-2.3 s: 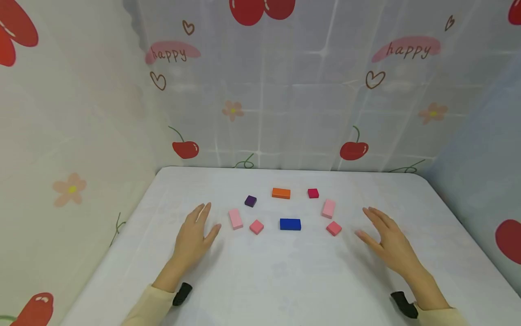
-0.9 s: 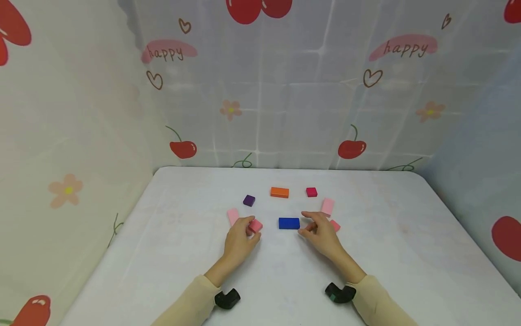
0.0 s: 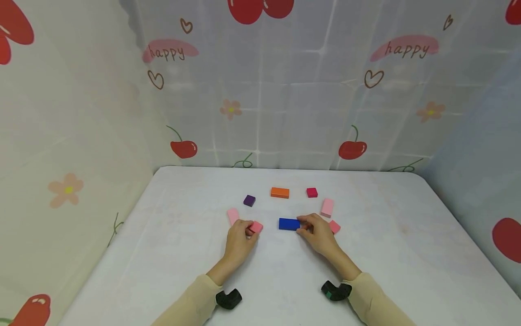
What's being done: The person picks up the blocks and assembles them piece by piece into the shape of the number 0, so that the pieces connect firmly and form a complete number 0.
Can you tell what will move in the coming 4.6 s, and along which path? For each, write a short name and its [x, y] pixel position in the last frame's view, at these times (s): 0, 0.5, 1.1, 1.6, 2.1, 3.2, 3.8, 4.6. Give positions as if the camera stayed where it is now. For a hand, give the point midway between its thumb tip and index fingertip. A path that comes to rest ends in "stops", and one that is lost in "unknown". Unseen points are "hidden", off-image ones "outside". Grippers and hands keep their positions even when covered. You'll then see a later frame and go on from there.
blue rectangular block: [289, 224] [286, 230] [285, 244] [285, 254] [284, 259] stops
coral pink square block: [256, 227] [256, 229] [258, 235] [259, 244] [260, 250] stops
left hand: [258, 229] [257, 231] [259, 236] [258, 247] [259, 254] stops
right hand: [299, 225] [297, 231] [296, 245] [296, 253] [294, 258] stops

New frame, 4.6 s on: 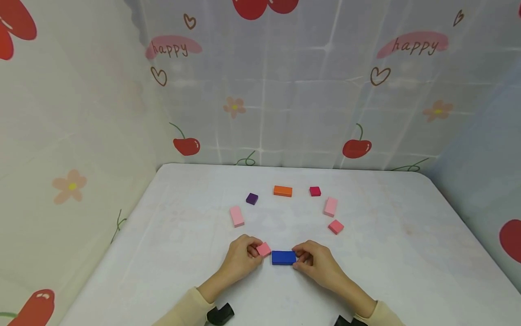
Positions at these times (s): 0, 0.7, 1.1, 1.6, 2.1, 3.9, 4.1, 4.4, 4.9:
coral pink square block: [336, 226] [336, 226] [336, 226] [336, 226] [336, 226] [313, 239] [310, 241] [305, 245] [302, 248]
right hand: [294, 258] [295, 260] [294, 259] [299, 253] [339, 220] [317, 241] [313, 243] [310, 247] [306, 250]

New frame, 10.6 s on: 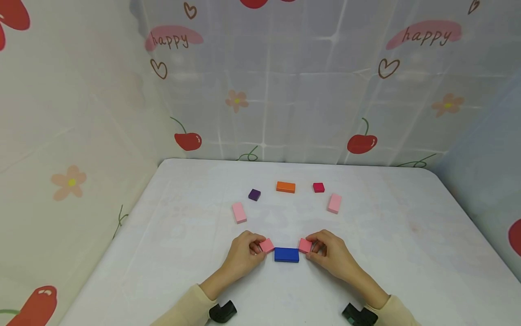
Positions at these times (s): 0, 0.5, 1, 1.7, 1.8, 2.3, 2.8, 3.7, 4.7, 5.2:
light pink rectangular block: [335, 203] [335, 203] [335, 203] [335, 203] [335, 203] [334, 203] [333, 204] [318, 213] [306, 223] [305, 225]
right hand: [308, 249] [308, 248] [324, 224] [343, 196] [342, 198] [339, 201] [338, 203] [322, 212] [310, 221] [308, 223]

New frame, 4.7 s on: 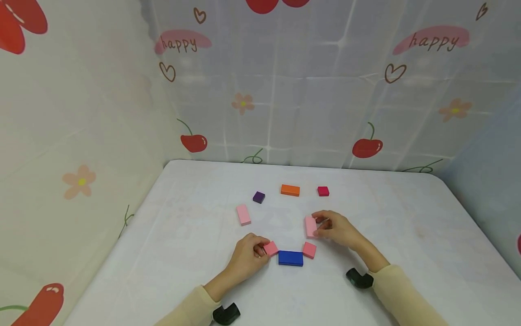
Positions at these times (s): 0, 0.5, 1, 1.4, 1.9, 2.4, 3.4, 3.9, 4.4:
right hand: [314, 224] [313, 226] [312, 228] [312, 228] [313, 227] [316, 235] [313, 241] stops

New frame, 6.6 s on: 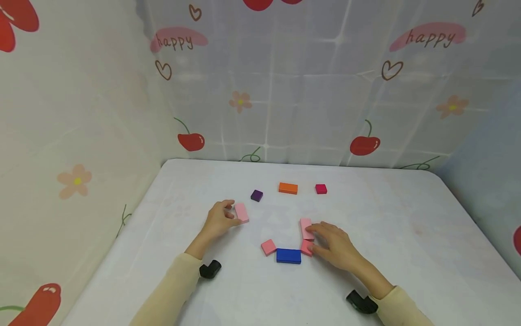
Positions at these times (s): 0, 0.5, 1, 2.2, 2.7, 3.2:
light pink rectangular block: [242, 212] [242, 212] [251, 216] [266, 227] stops
left hand: [240, 211] [241, 212] [251, 217] [266, 227] stops

